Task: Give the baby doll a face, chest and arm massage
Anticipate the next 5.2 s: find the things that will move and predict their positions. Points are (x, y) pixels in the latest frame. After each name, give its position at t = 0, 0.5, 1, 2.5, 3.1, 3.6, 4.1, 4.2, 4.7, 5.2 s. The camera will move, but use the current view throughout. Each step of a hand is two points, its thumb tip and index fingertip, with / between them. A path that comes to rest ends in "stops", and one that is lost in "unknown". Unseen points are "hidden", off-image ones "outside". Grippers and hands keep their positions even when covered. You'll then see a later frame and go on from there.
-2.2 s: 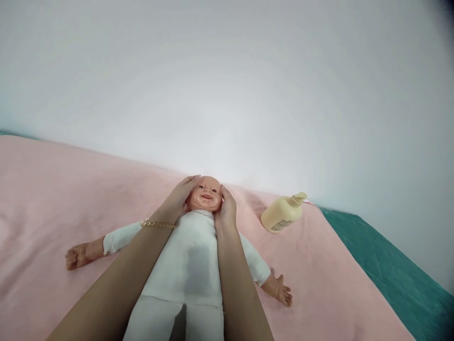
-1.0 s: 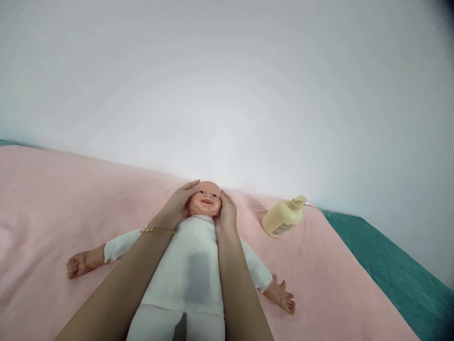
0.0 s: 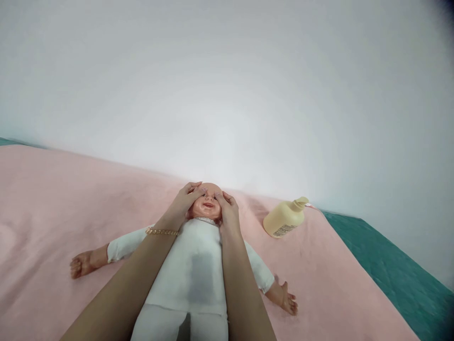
left hand: (207, 186)/(204, 185) (204, 186)/(204, 182) (209, 183)/(206, 184) (208, 184)/(205, 183) (209, 185)/(205, 185) (201, 187)/(202, 182) (203, 185)/(203, 183) (203, 188)/(203, 185) (206, 211)/(196, 191) (206, 209)/(196, 190)

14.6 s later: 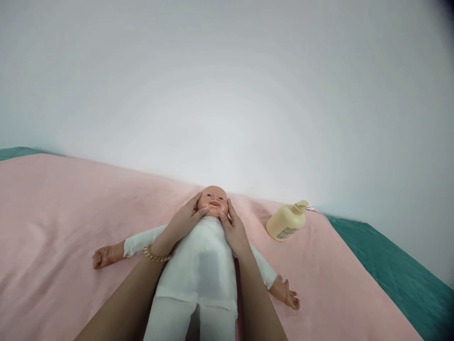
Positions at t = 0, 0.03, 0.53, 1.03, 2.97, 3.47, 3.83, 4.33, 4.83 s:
left hand: (207, 206)/(205, 192) (207, 205)/(205, 191) (204, 202)/(202, 192) (207, 202)/(201, 188) (300, 202)/(298, 221) unknown

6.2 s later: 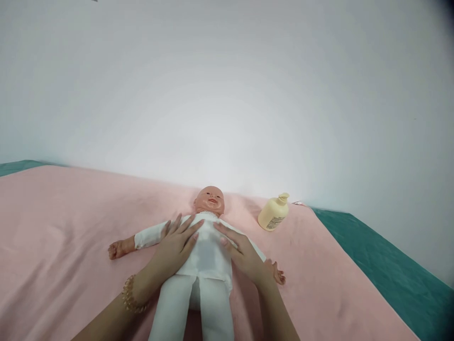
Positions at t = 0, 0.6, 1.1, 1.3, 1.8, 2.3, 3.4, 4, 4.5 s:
left hand: (196, 235)/(204, 222) (189, 231)/(196, 218) (191, 233)/(196, 219) (194, 233)/(197, 219) (212, 279)/(221, 275) (202, 248)/(212, 237) (191, 232)/(190, 217) (196, 236)/(202, 220) (209, 270)/(217, 244)
right hand: (221, 237)/(213, 223) (200, 269)/(189, 250) (210, 244)/(217, 223) (215, 242)/(222, 223) (218, 243)/(223, 226) (225, 235)/(230, 218) (201, 251)/(205, 226) (213, 245)/(229, 229) (218, 244)/(229, 229)

